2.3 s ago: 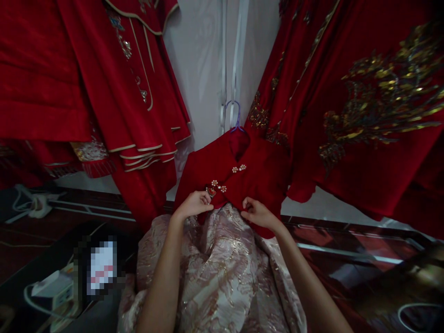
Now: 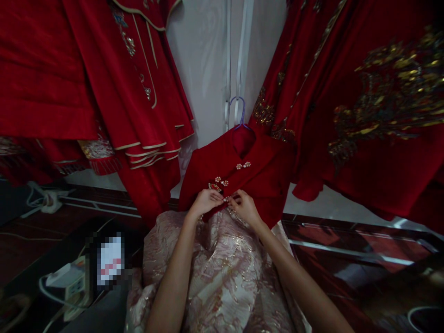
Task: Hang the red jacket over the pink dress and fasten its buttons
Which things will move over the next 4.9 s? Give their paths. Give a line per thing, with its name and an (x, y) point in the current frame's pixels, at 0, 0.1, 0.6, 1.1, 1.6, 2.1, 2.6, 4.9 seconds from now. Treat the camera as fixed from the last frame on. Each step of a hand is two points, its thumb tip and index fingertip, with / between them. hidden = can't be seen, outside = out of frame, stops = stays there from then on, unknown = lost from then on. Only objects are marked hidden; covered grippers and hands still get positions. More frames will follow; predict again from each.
red jacket with flower buttons: (240, 174) (240, 176) (240, 175) (240, 174) (240, 174) (240, 175) (245, 174) (249, 151)
left hand: (222, 202)/(221, 199) (218, 201)/(219, 197) (229, 205)/(224, 202) (227, 203)/(224, 200) (222, 183)/(224, 182) (220, 182)/(222, 181) (236, 174)/(236, 174) (207, 156)/(205, 155)
right hand: (231, 199)/(231, 199) (235, 199)/(235, 198) (236, 202)/(234, 198) (232, 204)/(234, 201) (237, 211)/(238, 206) (238, 216)/(237, 211) (250, 222)/(247, 215) (278, 139)/(283, 148)

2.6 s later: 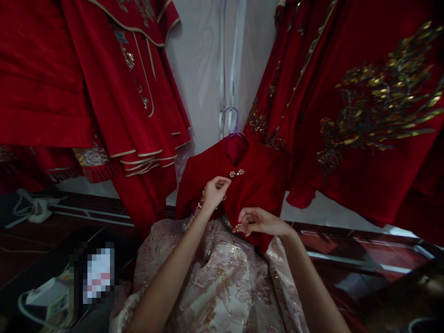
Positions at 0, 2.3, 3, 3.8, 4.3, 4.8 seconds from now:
red jacket with flower buttons: (236, 182) (239, 160) (189, 203) stops
pink brocade dress: (219, 275) (219, 275) (225, 256) (226, 260) stops
left hand: (230, 181)/(230, 182) (202, 164)/(201, 162) (202, 156)/(203, 162) (214, 169)/(214, 171) (235, 187)/(236, 189) (245, 183)/(248, 186)
right hand: (243, 230)/(240, 223) (271, 147)/(276, 156) (277, 156)/(275, 156) (294, 171)/(292, 171) (315, 165)/(316, 163) (286, 150)/(286, 150)

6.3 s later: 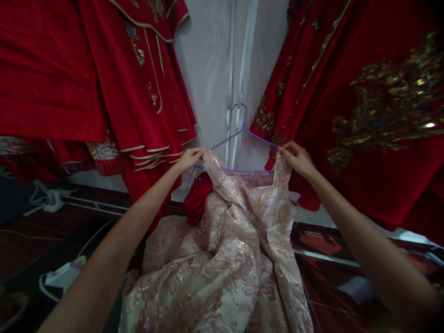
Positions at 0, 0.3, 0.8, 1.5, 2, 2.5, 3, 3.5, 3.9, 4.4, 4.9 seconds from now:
red jacket with flower buttons: (198, 198) (198, 198) (197, 198) (187, 180) (203, 174) (207, 183) (201, 180) (225, 163) (238, 165) (237, 166) (241, 172)
pink brocade dress: (230, 252) (230, 248) (230, 248) (232, 249) (230, 249) (222, 254) stops
left hand: (205, 150)/(207, 155) (206, 183)/(204, 178) (206, 182)/(203, 180) (200, 143)/(196, 143) (218, 129)/(214, 133) (226, 147)/(219, 153) (223, 145)/(215, 152) (220, 154)/(215, 157) (221, 155)/(218, 158) (221, 159)/(216, 162) (223, 160)/(219, 163)
right hand: (280, 149)/(283, 153) (279, 149)/(282, 153) (279, 149)/(282, 153) (278, 150)/(285, 155) (274, 149)/(288, 156) (251, 151)/(256, 158) (238, 162)/(239, 166) (263, 151)/(263, 145) (315, 153)/(309, 149) (311, 178)/(301, 168) (249, 170)/(253, 170)

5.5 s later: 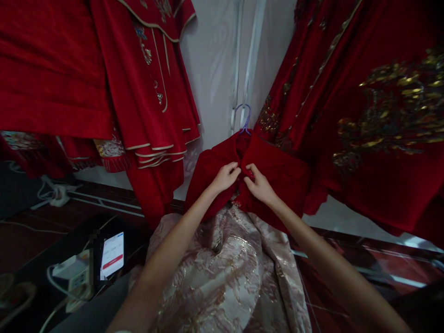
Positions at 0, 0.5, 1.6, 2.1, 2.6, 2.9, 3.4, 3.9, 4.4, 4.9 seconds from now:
left hand: (240, 170)/(238, 176) (241, 182)/(239, 175) (242, 180)/(241, 176) (242, 179)/(243, 177) (242, 205)/(244, 196) (258, 212)/(264, 203) (241, 187)/(250, 187) (237, 189)/(237, 193) (223, 186)/(222, 185) (219, 184)/(217, 182)
right hand: (246, 178)/(245, 172) (250, 178)/(251, 170) (246, 179)/(247, 175) (246, 178)/(247, 172) (272, 202)/(272, 188) (317, 175)/(312, 166) (272, 189)/(262, 182) (233, 199)/(240, 193) (231, 197)/(236, 190) (226, 186)/(224, 180)

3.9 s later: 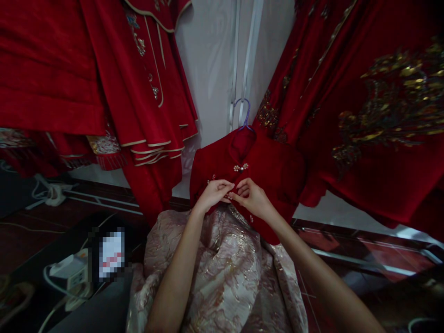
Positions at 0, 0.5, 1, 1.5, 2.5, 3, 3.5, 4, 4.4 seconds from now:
left hand: (236, 185)/(235, 189) (221, 182)/(221, 181) (217, 180)/(215, 178) (213, 178)/(215, 177) (217, 181)/(217, 181) (208, 201)/(211, 196) (219, 208)/(219, 205) (215, 206)/(216, 204) (219, 201)/(217, 201)
right hand: (231, 195)/(239, 189) (230, 193)/(235, 186) (224, 181)/(223, 176) (222, 176)/(219, 175) (224, 178)/(220, 176) (243, 203)/(244, 198) (234, 211)/(238, 207) (219, 206)/(221, 200) (220, 201)/(221, 198)

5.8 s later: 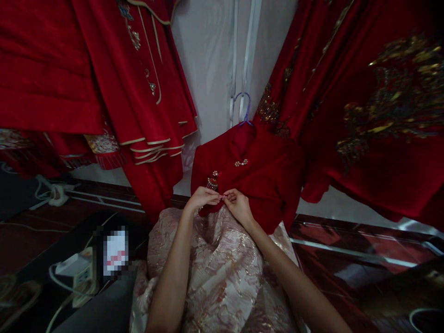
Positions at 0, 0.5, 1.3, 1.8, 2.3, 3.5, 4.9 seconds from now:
left hand: (223, 197)/(221, 197) (224, 199)/(222, 198) (223, 204)/(221, 201) (225, 204)/(221, 201) (223, 204)/(220, 199) (220, 177)/(222, 177) (245, 169)/(244, 163)
right hand: (225, 197)/(224, 195) (225, 197)/(224, 196) (244, 202)/(242, 201) (231, 203)/(228, 199) (230, 204)/(226, 200) (234, 209)/(233, 208) (265, 221)/(260, 218)

